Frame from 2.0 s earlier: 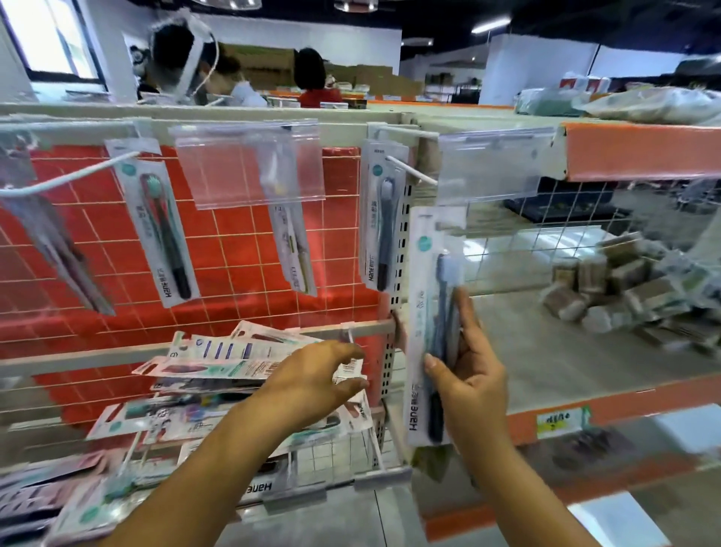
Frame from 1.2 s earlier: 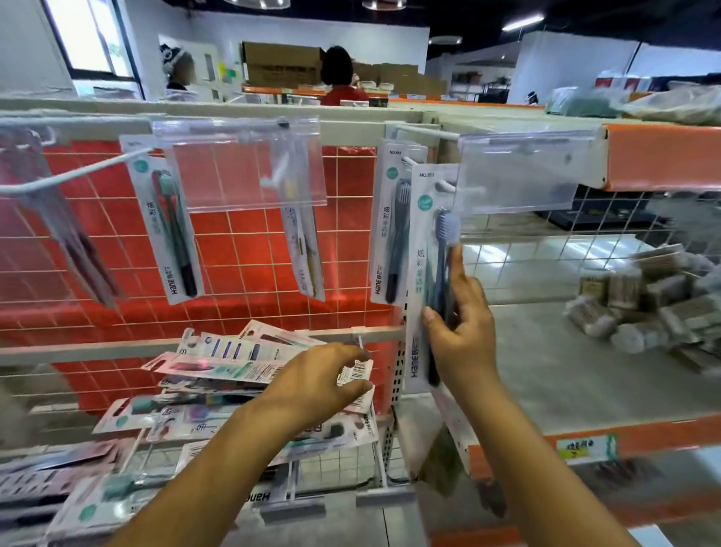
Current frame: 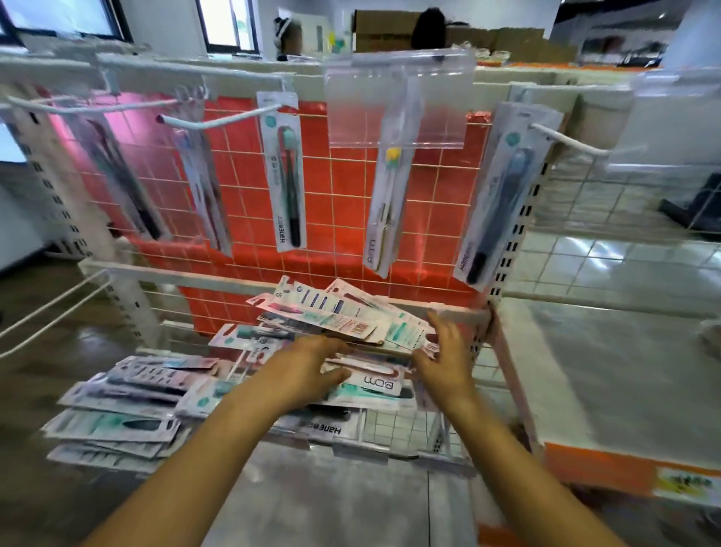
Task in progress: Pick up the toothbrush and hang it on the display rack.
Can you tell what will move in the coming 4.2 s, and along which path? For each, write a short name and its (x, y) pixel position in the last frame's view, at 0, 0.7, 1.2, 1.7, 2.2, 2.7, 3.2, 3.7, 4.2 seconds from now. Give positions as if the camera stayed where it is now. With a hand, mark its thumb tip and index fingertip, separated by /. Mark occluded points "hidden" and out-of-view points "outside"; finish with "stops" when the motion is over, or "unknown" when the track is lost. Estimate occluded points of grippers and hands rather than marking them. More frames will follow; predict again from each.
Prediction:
yellow toothbrush pack: hidden (317, 349) (320, 348) (308, 329) (309, 333) (245, 364) (251, 369) (270, 367) (313, 349)
blue toothbrush pack: hidden hidden hidden hidden hidden hidden (310, 343) (354, 311) (386, 345)
left hand: (351, 366)/(352, 339) (316, 387)/(311, 376) (316, 389)/(318, 367) (350, 383)/(339, 348) (335, 365)/(319, 337) (271, 389)/(258, 363) (274, 394)/(262, 369) (295, 393)/(285, 370) (338, 381)/(330, 356)
right hand: (417, 349)/(423, 308) (369, 351)/(373, 332) (379, 353)/(376, 346) (367, 371)/(364, 367) (338, 385)/(332, 385) (319, 333)/(320, 302) (336, 335)/(328, 334) (383, 346)/(374, 337) (396, 390)/(397, 363)

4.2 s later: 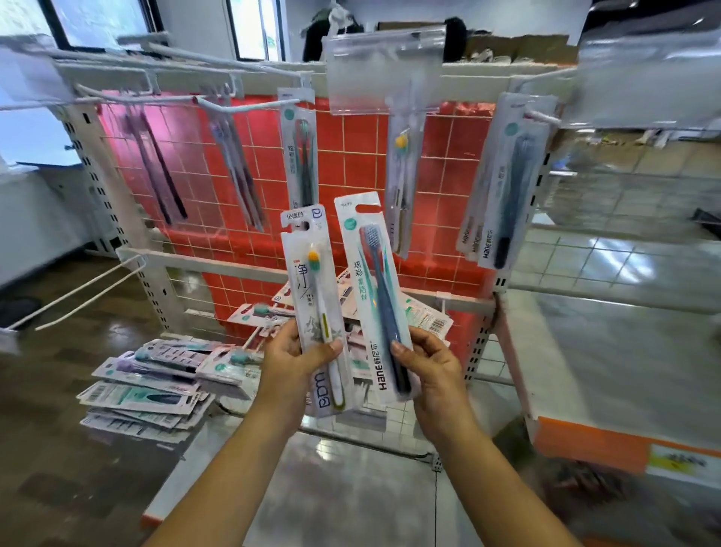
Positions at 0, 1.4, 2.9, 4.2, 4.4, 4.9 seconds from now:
yellow toothbrush pack: (318, 310) (362, 317) (414, 226) (407, 186) (397, 185) (399, 177)
blue toothbrush pack: (377, 295) (514, 197) (508, 196) stops
left hand: (339, 343)/(333, 320) (378, 349)/(373, 322) (341, 353)/(339, 317) (369, 356)/(371, 327) (369, 360)/(371, 328) (350, 352)/(352, 322)
right hand: (391, 350)/(394, 329) (510, 241)/(500, 258) (399, 238)/(410, 224) (400, 184)/(429, 159) (388, 188)/(422, 162) (384, 302)/(398, 280)

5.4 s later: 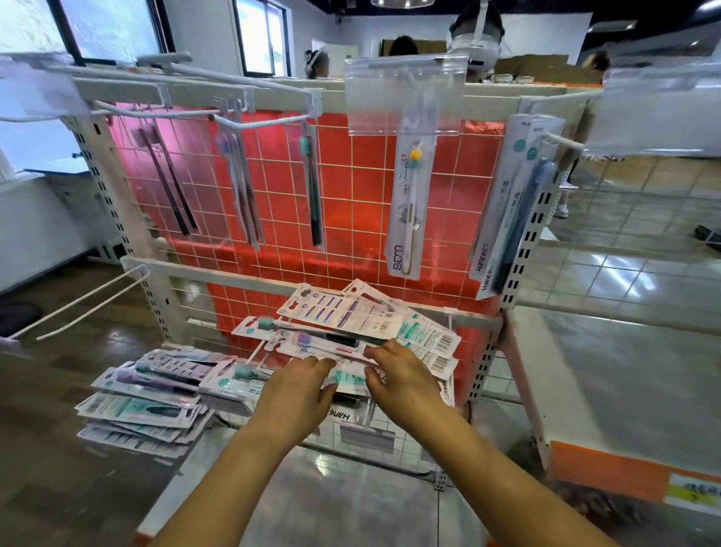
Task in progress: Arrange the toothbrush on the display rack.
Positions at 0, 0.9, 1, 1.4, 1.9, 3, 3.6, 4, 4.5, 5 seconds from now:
pink and purple toothbrush pack: (332, 352) (331, 350) (331, 351) (337, 350) (296, 336) (257, 346) (264, 354) (294, 358) (312, 359) (308, 352)
yellow toothbrush pack: (341, 312) (341, 312) (341, 312) (341, 312) (341, 312) (321, 310) (339, 312) (360, 330) (368, 344) (369, 325)
left hand: (337, 374)/(337, 346) (313, 416)/(315, 404) (313, 416)/(315, 403) (316, 404)/(318, 388) (330, 348)/(318, 330) (285, 372)/(276, 342) (297, 372)/(283, 343) (322, 371)/(303, 334) (336, 375)/(323, 328) (332, 372)/(316, 322)
right hand: (365, 359)/(362, 340) (365, 368)/(368, 343) (365, 368)/(368, 342) (370, 367)/(370, 338) (335, 383)/(342, 353) (361, 337)/(351, 302) (372, 338)/(363, 314) (394, 396)/(360, 360) (367, 416)/(352, 368) (371, 392)/(357, 352)

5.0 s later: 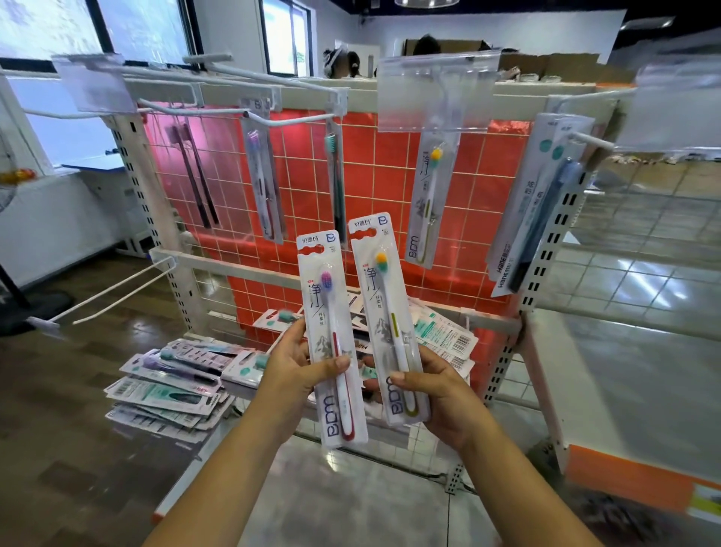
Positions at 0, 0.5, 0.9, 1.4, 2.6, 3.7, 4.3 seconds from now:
pink and purple toothbrush pack: (332, 338) (352, 314) (351, 319) (346, 317) (339, 313) (240, 228) (197, 203)
yellow toothbrush pack: (389, 319) (457, 264) (445, 244) (437, 211) (433, 195) stops
left hand: (351, 364)/(336, 315) (371, 337)/(354, 290) (369, 341)/(355, 294) (364, 339)/(351, 296) (361, 338)/(341, 292) (217, 327)/(240, 306) (190, 322)/(213, 306)
right hand: (388, 385)/(376, 346) (434, 341)/(432, 303) (425, 313)/(423, 277) (424, 257)/(421, 245) (337, 382)/(342, 342) (230, 294)/(246, 265) (189, 268)/(222, 223)

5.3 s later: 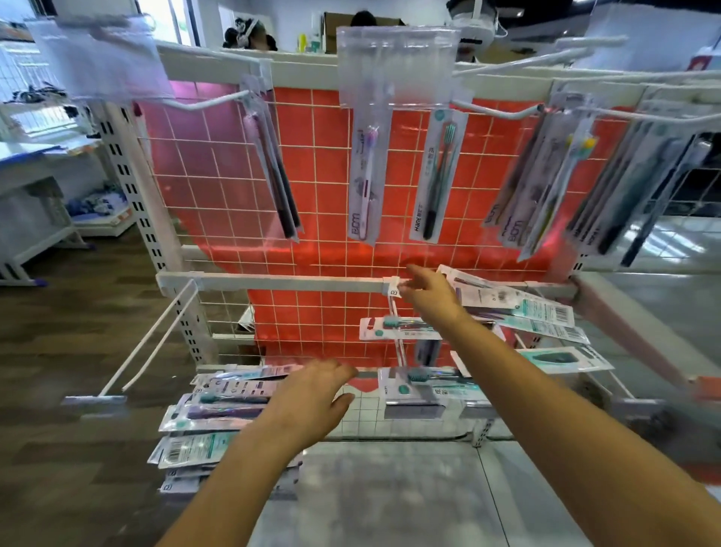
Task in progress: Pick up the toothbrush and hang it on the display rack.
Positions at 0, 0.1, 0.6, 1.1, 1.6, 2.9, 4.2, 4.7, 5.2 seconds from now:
green toothbrush pack: (451, 386) (451, 386) (451, 386) (451, 386) (476, 385) (501, 346) (460, 280) (374, 274) (352, 312)
green toothbrush pack: (539, 361) (539, 361) (528, 360) (519, 364) (517, 366) hidden (451, 299) (443, 318) (427, 349)
left hand: (358, 382)/(367, 357) (366, 387)/(375, 361) (397, 381)/(403, 361) (437, 372)/(435, 351) (446, 381)/(441, 353) (452, 311)/(463, 291) (480, 339)/(430, 277) (406, 334)/(387, 296) (369, 391)/(352, 325)
right hand: (400, 285)/(406, 262) (412, 311)/(412, 294) (491, 364)/(480, 350) (545, 372)/(521, 338) (540, 375)/(516, 353) (504, 329)/(504, 324) (471, 319)/(477, 285) (453, 334)/(459, 297) (450, 360)/(431, 325)

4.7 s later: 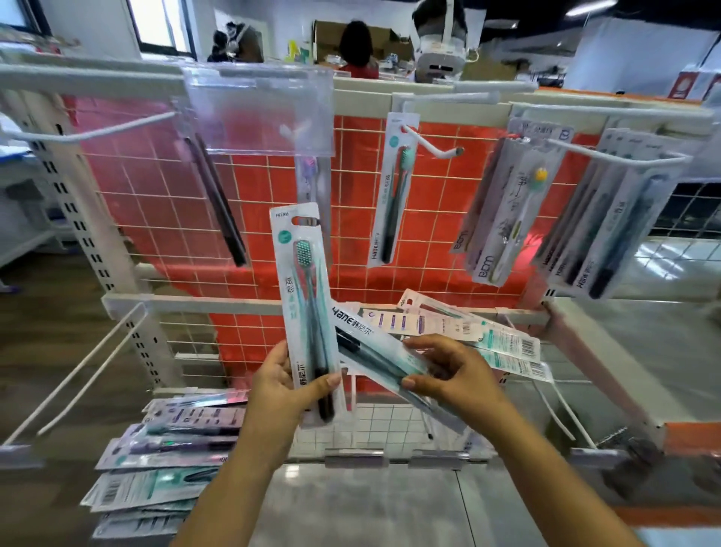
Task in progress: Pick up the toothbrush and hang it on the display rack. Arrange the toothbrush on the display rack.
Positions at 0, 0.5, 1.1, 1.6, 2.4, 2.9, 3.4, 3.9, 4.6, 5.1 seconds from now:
green toothbrush pack: (308, 316) (274, 363) (250, 377) (265, 359) (256, 334) (288, 319) (325, 325) (325, 323) (365, 270) (427, 254)
green toothbrush pack: (389, 361) (308, 428) (194, 402) (242, 362) (275, 359) (338, 279) (399, 243) (400, 202) (422, 182) (422, 182)
left hand: (342, 383)/(323, 339) (279, 461)/(285, 370) (282, 439)/(264, 398) (303, 437)/(279, 398) (292, 401)/(275, 356) (325, 384)/(305, 348) (359, 386)/(338, 347) (364, 384)/(340, 344) (390, 333)/(375, 298) (433, 325)/(427, 284)
right hand: (396, 381)/(400, 342) (386, 415)/(364, 377) (332, 365)/(344, 298) (309, 390)/(332, 338) (334, 379)/(356, 331) (380, 315)/(394, 276) (397, 283)/(422, 248) (394, 231)/(423, 207) (414, 343)/(411, 327) (439, 358)/(431, 343)

